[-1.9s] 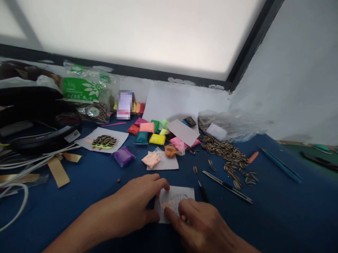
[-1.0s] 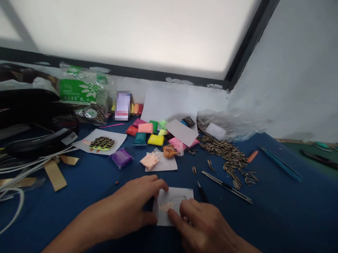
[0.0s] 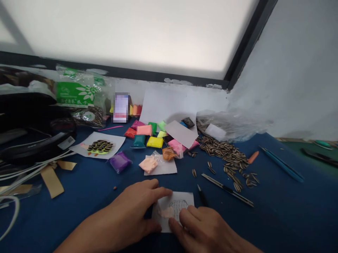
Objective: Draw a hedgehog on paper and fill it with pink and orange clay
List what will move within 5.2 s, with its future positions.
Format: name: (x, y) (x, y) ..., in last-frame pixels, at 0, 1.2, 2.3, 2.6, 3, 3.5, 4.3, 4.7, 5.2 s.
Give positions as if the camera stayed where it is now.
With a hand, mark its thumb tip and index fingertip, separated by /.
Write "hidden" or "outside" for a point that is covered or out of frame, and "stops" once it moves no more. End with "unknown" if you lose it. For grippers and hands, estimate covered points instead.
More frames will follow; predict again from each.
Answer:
left hand: (154, 223)/(171, 196) (151, 222)/(172, 195) (148, 225)/(168, 195) (150, 227)/(167, 195) (147, 224)/(162, 201) (147, 223)/(159, 201) (149, 223)/(157, 206) (148, 222)/(158, 205) (145, 224)/(159, 203)
right hand: (180, 220)/(178, 232) (182, 219)/(168, 215) (189, 216)/(175, 216) (179, 215)/(169, 214) (186, 219)/(168, 210) (180, 221)/(165, 216) (166, 217)/(161, 217) (170, 219)/(158, 211) (182, 224)/(167, 215)

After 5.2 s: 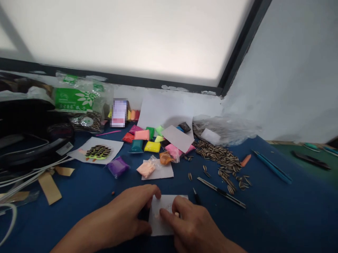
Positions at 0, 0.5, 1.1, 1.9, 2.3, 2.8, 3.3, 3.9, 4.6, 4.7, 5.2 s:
small white paper with hedgehog drawing and pink clay: (169, 214) (169, 214) (169, 214) (169, 214) (170, 215) (171, 219) (172, 203) (170, 210) (168, 213) stops
left hand: (143, 227)/(156, 207) (143, 227)/(154, 210) (144, 227)/(154, 209) (144, 226)/(155, 210) (150, 203)/(157, 192) (151, 202)/(152, 203) (159, 190)/(156, 193) (158, 194)/(154, 200) (147, 221)/(163, 197) stops
right hand: (178, 227)/(164, 218) (172, 226)/(160, 218) (169, 221)/(159, 220) (170, 220)/(157, 207) (184, 199)/(178, 197) (187, 198)/(183, 202) (195, 189)/(191, 197) (186, 205)/(176, 205) (173, 217)/(164, 218) (172, 218)/(163, 219) (167, 217)/(160, 216)

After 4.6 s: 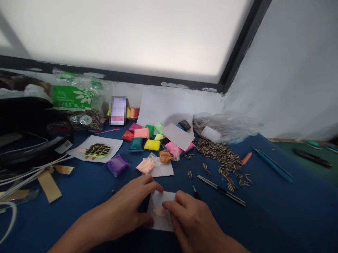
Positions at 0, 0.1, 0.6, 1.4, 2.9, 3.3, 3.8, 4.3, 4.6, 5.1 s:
right hand: (173, 215)/(164, 215) (172, 216)/(163, 216) (167, 214)/(160, 214) (169, 214)/(159, 210) (169, 221)/(159, 218) (166, 222)/(157, 220) (176, 218)/(164, 215) (174, 214)/(162, 215) (171, 212)/(162, 214) (176, 212)/(166, 216)

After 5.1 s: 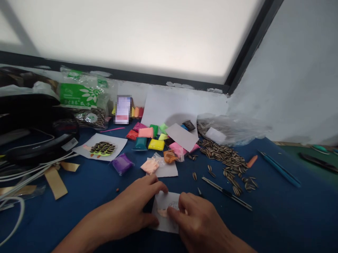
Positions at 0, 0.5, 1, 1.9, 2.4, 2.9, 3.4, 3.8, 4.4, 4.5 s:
left hand: (151, 221)/(167, 198) (150, 221)/(167, 197) (150, 221)/(167, 196) (150, 220)/(164, 209) (150, 221)/(163, 209) (150, 221)/(164, 208) (150, 221)/(163, 212) (149, 221)/(164, 212) (149, 220)/(160, 206) (148, 220)/(158, 204)
right hand: (181, 214)/(170, 218) (180, 217)/(168, 216) (183, 210)/(173, 212) (183, 215)/(174, 215) (181, 214)/(172, 214) (177, 216)/(168, 209) (188, 212)/(172, 208) (178, 216)/(167, 209) (189, 213)/(174, 207) (189, 214)/(176, 212)

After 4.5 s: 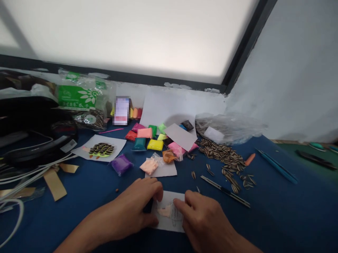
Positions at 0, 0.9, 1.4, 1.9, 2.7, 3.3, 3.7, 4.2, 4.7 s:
small white paper with hedgehog drawing and pink clay: (171, 211) (171, 211) (171, 211) (171, 211) (171, 211) (171, 211) (171, 211) (172, 214) (174, 189)
left hand: (148, 219)/(157, 204) (148, 219)/(163, 202) (147, 218)/(163, 201) (148, 218)/(163, 201) (148, 219)/(163, 201) (149, 220)/(164, 201) (153, 197)/(162, 191) (156, 193)/(156, 196) (163, 178)/(157, 183)
right hand: (188, 212)/(175, 210) (182, 227)/(168, 217) (182, 222)/(166, 209) (183, 220)/(167, 208) (181, 223)/(168, 215) (182, 224)/(165, 209) (189, 196)/(184, 196) (191, 194)/(186, 197) (192, 179)/(190, 173)

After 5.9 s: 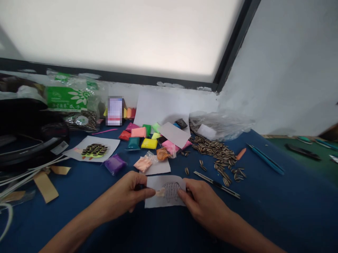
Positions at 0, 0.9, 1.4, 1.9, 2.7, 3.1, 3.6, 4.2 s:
small white paper with hedgehog drawing and pink clay: (165, 191) (162, 199) (160, 210) stops
left hand: (162, 190)/(149, 201) (164, 188)/(158, 194) (149, 193)/(149, 198) stops
right hand: (179, 189)/(182, 200) (176, 197)/(172, 203) (165, 214)/(162, 218) (161, 216)/(158, 217) (153, 228)/(153, 215) (149, 235)/(153, 214) (168, 210)/(157, 206) (164, 213)/(156, 212)

